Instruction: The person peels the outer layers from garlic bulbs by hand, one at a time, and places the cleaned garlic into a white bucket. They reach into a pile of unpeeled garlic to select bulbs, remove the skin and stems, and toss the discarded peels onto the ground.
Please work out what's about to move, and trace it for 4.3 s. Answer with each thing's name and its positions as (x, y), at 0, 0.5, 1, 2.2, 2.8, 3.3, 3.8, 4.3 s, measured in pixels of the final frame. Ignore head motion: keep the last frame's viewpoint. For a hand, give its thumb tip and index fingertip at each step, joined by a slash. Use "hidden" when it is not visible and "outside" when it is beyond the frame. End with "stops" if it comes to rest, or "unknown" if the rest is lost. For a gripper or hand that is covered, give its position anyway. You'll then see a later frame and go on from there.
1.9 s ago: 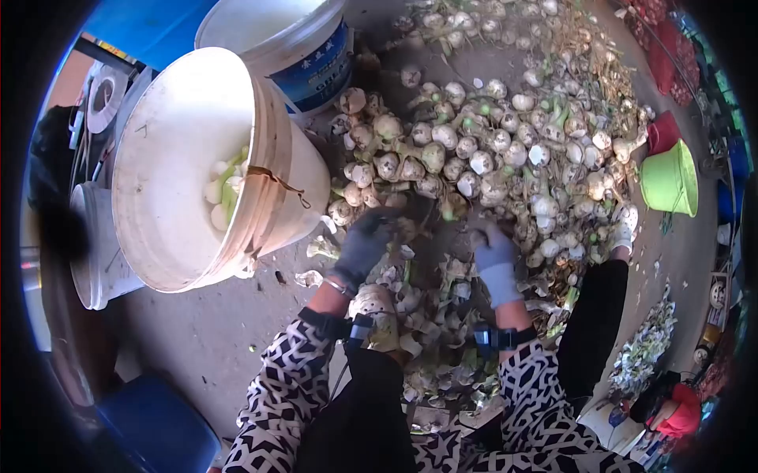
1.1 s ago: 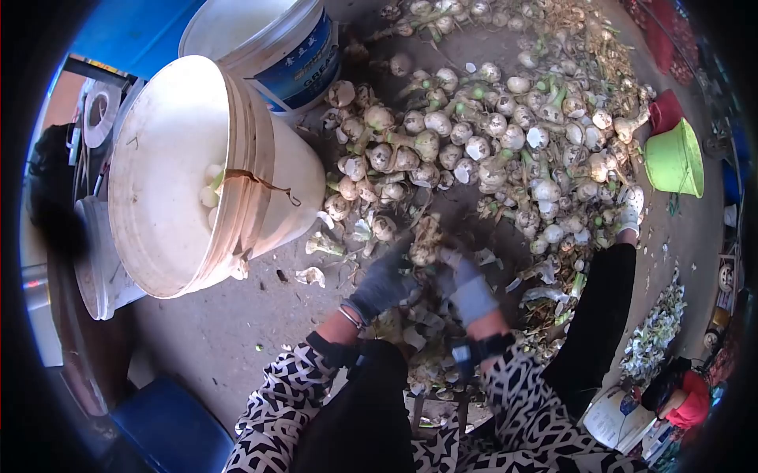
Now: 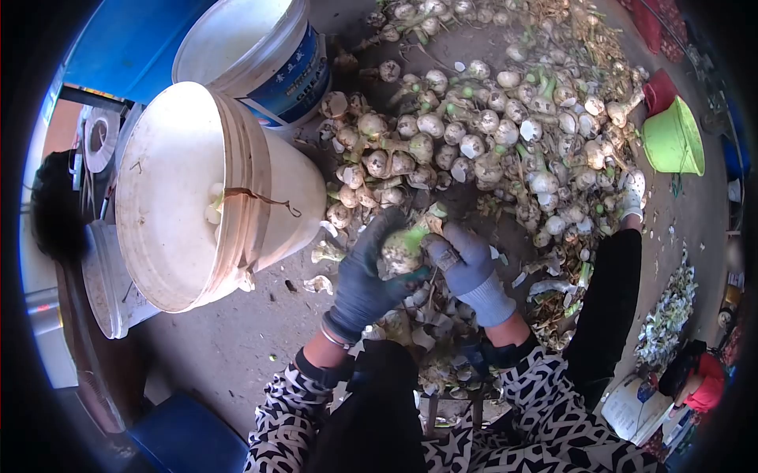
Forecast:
garlic bulb with green stem: (403, 251) (411, 257) (393, 269) (402, 232) hidden hidden hidden hidden
garlic bulb with green stem: hidden hidden hidden hidden hidden (461, 250) (436, 261) (423, 262)
left hand: (417, 276)/(398, 217) (411, 276)/(404, 222) (397, 259)/(397, 239) (370, 210)/(415, 205) (349, 266)/(285, 194) (478, 279)/(460, 208) (461, 267)/(451, 231) (406, 247)/(421, 225)
right hand: (429, 246)/(426, 238) (421, 239)/(424, 232) (432, 271)/(413, 265) (508, 429)/(492, 407) (482, 165)/(496, 157) (489, 234)/(488, 224) (474, 271)/(461, 264) (466, 245)/(429, 236)

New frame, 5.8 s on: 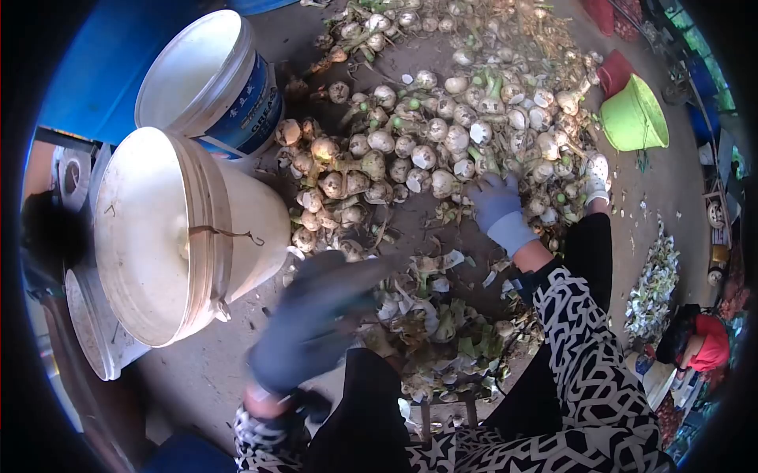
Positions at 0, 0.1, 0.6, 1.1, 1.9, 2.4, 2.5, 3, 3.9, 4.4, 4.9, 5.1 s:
garlic bulb with green stem: hidden (463, 217) (415, 267) (397, 258) (380, 286) (369, 294) (351, 293) (357, 273) hidden hidden hidden hidden
garlic bulb with green stem: hidden hidden hidden hidden hidden hidden hidden hidden (450, 278) (419, 273) (378, 282) (378, 275)
left hand: (340, 318)/(346, 267) (415, 290)/(404, 226) (412, 279)/(409, 234) (415, 285)/(390, 231) (373, 252)/(385, 238) (344, 289)/(360, 265) (325, 291)/(345, 264) (322, 252)/(352, 240) (139, 280)/(88, 244) (424, 294)/(414, 240) (391, 282)/(387, 247) (372, 260)/(371, 245)
right hand: (483, 206)/(472, 187) (479, 212)/(470, 187) (429, 246)/(431, 237) (417, 242)/(423, 231) (407, 270)/(386, 276) (449, 275)/(428, 263) (480, 276)/(446, 272) (372, 288)/(385, 267) (455, 283)/(463, 264) (427, 263)/(431, 253) (415, 264)/(403, 276) (405, 256)/(398, 268)

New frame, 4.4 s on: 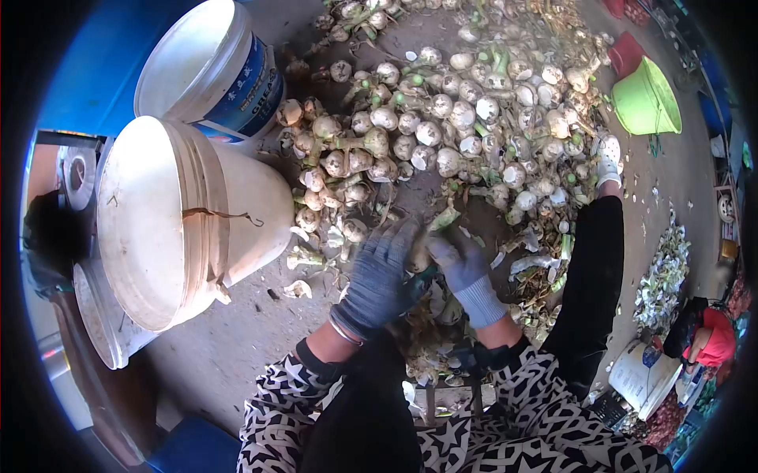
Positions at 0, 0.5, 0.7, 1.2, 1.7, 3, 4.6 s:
garlic bulb with green stem: (420, 253) (377, 262) (377, 254) (360, 274) (366, 291) (315, 249) hidden
left hand: (426, 275)/(414, 217) (391, 262)/(387, 225) (371, 239)/(371, 224) (372, 263)/(363, 231) (342, 263)/(358, 248) (302, 248)/(273, 216) (374, 250)/(385, 236)
right hand: (429, 242)/(434, 232) (414, 243)/(403, 256) (404, 235)/(397, 247) (382, 268)/(375, 266) (395, 266)/(365, 287) (471, 312)/(472, 288) (402, 282)/(392, 294)

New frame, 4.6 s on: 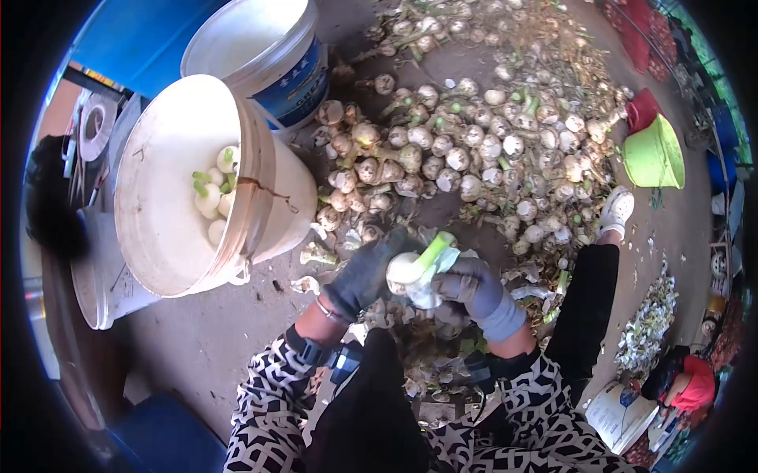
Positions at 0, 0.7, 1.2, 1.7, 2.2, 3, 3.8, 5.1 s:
garlic bulb with green stem: (406, 273) (399, 285) (380, 258) (368, 254) hidden hidden hidden hidden
garlic bulb with thick green stem: (471, 187) (471, 187) (471, 187) (471, 187) (471, 187) (418, 245) (402, 282) (374, 281)
left hand: (409, 253)/(417, 243) (380, 244)/(421, 245) (362, 218)/(408, 216) (339, 228)/(365, 213) (423, 247)/(414, 189) (440, 258)/(431, 210) (418, 287)/(414, 263) (366, 265)/(379, 247)
right hand: (438, 283)/(426, 293) (490, 300)/(464, 299) (433, 307)/(457, 274) (445, 330)/(444, 313) (495, 203)/(492, 189) (451, 244)/(453, 233) (442, 283)/(432, 271) (428, 290)/(433, 282)

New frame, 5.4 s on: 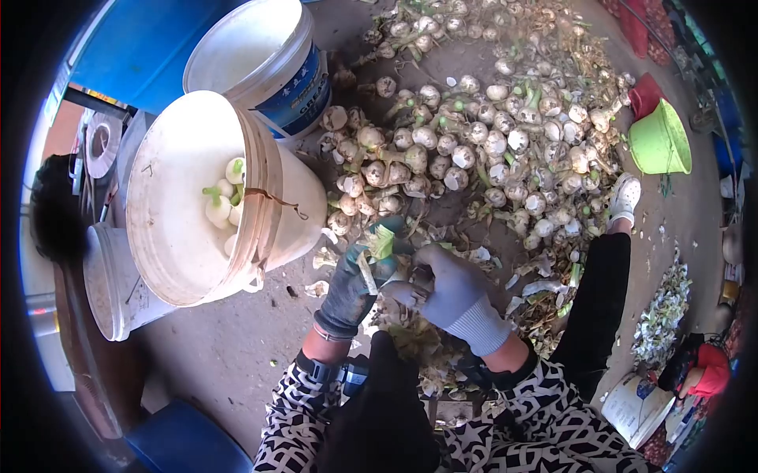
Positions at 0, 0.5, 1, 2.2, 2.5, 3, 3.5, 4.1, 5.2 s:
garlic bulb with thick green stem: (388, 277) (384, 278) (383, 286) (381, 283) (374, 275) (369, 288) (372, 302) (359, 298) hidden
left hand: (385, 264)/(395, 226) (384, 255)/(393, 227) (365, 254)/(398, 250) (378, 261)/(404, 262) (351, 242)/(395, 238) (351, 262)/(383, 254) (379, 283)/(390, 265) (333, 250)/(383, 254) (320, 328)/(299, 289)
right hand: (391, 290)/(421, 267) (413, 280)/(416, 283) (432, 278)/(433, 282) (406, 288)/(400, 297) (431, 314)/(431, 299) (431, 278)/(445, 275) (383, 313)/(385, 307) (426, 322)/(440, 309) (386, 244)/(375, 224)

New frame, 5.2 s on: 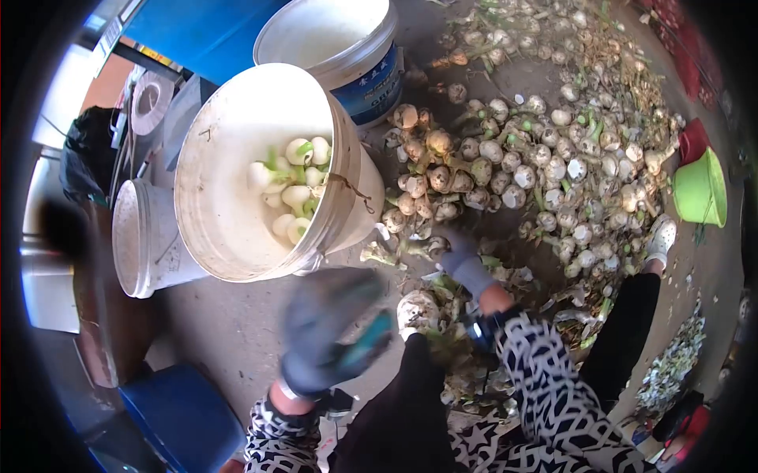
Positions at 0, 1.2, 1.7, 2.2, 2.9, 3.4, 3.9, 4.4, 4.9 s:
small garlic bulb with green stem: hidden (412, 309) (399, 305) (386, 280) (407, 271) (234, 218) hidden hidden hidden
garlic bulb with green stem: hidden hidden hidden hidden hidden hidden (462, 259) (468, 275) (459, 289)
left hand: (386, 326)/(379, 286) (421, 269)/(437, 268) (396, 280)/(416, 272) (375, 246)/(406, 243) (403, 258)/(421, 244) (236, 251)/(185, 208) (474, 260)/(461, 238) (485, 297)/(476, 236) (455, 260)/(458, 245)
right hand: (438, 250)/(431, 228) (418, 330)/(425, 331) (431, 295)/(411, 311) (493, 371)/(489, 346) (435, 337)/(440, 327) (481, 251)/(487, 231) (468, 276)/(477, 250) (488, 265)/(489, 261) (476, 285)/(456, 273)

